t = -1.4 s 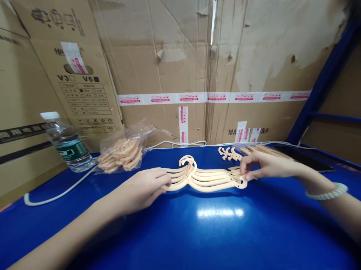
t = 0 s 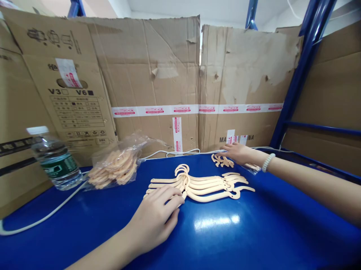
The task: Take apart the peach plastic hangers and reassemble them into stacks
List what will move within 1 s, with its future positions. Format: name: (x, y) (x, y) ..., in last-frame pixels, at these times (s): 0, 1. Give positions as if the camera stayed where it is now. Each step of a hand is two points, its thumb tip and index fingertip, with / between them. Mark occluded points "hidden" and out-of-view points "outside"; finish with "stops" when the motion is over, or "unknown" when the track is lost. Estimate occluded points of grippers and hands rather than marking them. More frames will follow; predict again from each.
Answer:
left hand: (175, 207)/(185, 205) (177, 208)/(179, 184)
right hand: (234, 156)/(216, 155) (199, 179)/(198, 165)

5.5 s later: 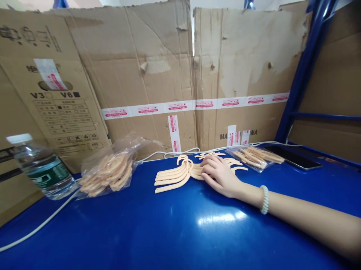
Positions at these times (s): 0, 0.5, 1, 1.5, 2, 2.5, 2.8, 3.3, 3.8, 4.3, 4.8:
peach plastic hanger: (190, 174) (190, 176) (190, 176) (190, 176) (190, 176) (190, 176) (191, 176) (191, 167) (196, 165) (198, 166) (198, 169)
peach hanger end piece: hidden hidden (208, 156) (200, 156) (196, 155) (172, 198) (165, 195) (136, 178) (139, 175) (143, 177) (144, 178)
right hand: (203, 174)/(202, 177) (203, 174)/(204, 178) (213, 154)/(211, 154) (202, 158)/(199, 159) (200, 152)/(202, 153) (195, 183)/(197, 190) (207, 177)/(209, 177) (206, 177)/(208, 177) (206, 173)/(209, 172) stops

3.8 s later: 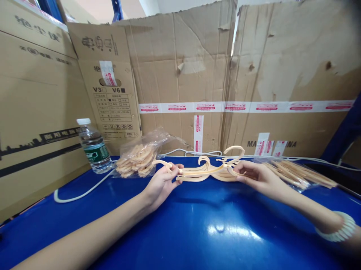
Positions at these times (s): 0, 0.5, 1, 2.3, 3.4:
peach plastic hanger: (223, 167) (225, 169) (224, 172) (221, 165) (217, 193)
peach hanger end piece: (168, 166) (171, 168) (171, 170) (165, 172) (162, 213)
left hand: (181, 169)/(174, 171) (182, 174)/(176, 175) (182, 176)/(178, 177) (184, 178)/(175, 179) (222, 266)/(225, 227)
right hand: (235, 177)/(236, 177) (235, 177)/(235, 176) (235, 178)/(234, 177) (233, 178)/(236, 181) (239, 207)/(242, 209)

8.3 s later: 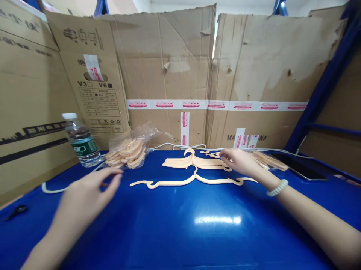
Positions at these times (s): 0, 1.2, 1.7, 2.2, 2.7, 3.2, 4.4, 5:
peach plastic hanger: (192, 163) (192, 163) (192, 163) (192, 163) (193, 161) (205, 155) (202, 169) (197, 164)
peach hanger end piece: hidden (214, 154) (218, 143) (172, 177) (156, 167) (146, 162) (151, 170) (145, 169)
right hand: (223, 157)/(220, 157) (220, 160)/(214, 159) (220, 153)/(209, 147) (199, 178)/(191, 176) (213, 165)/(214, 167) (219, 164)/(215, 166) (219, 173)/(214, 173) (217, 178)/(210, 176)

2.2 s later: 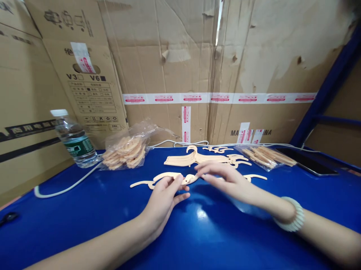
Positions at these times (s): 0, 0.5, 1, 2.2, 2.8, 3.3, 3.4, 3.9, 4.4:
peach plastic hanger: (196, 160) (196, 159) (210, 153) (208, 168) (202, 163) (207, 146) (205, 151) (200, 180) (201, 177)
peach hanger end piece: (176, 177) (158, 167) (147, 162) (153, 171) (145, 170) (145, 152) (143, 170) (144, 193) (147, 187)
left hand: (185, 173)/(184, 180) (179, 169)/(173, 170) (163, 165)/(160, 167) (164, 175)/(161, 177) (160, 174)/(155, 175) (174, 191)/(176, 194) (181, 216)/(189, 219) (183, 219)/(192, 213) (182, 218)/(189, 201)
right hand: (206, 178)/(197, 176) (219, 163)/(219, 164) (226, 162)/(222, 163) (226, 172)/(221, 171) (225, 177)/(218, 175) (227, 169)/(222, 165) (227, 170)/(223, 168) (227, 190)/(228, 191) (240, 167)/(238, 163)

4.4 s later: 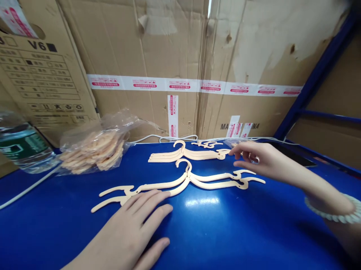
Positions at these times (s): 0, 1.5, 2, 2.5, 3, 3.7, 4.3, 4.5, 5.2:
peach hanger end piece: (121, 189) (121, 189) (121, 189) (121, 189) (133, 178) (130, 178) stops
peach hanger end piece: (116, 200) (126, 190) (126, 190) (128, 185) (137, 191) (137, 186) (121, 184) (123, 181) (120, 182)
left hand: (164, 235)/(174, 211) (159, 221)/(172, 189) (160, 224)/(172, 195) (163, 228)/(175, 203) (149, 191)/(152, 173) (147, 186)/(152, 182) (156, 212)/(164, 178) (155, 216)/(164, 178) (160, 210)/(168, 179)
right hand: (232, 165)/(230, 160) (229, 175)/(224, 173) (228, 175)/(223, 171) (224, 177)/(219, 175) (227, 174)/(222, 170) (225, 173)/(221, 172) (234, 174)/(227, 171) (236, 175)/(232, 174) (230, 167)/(229, 167)

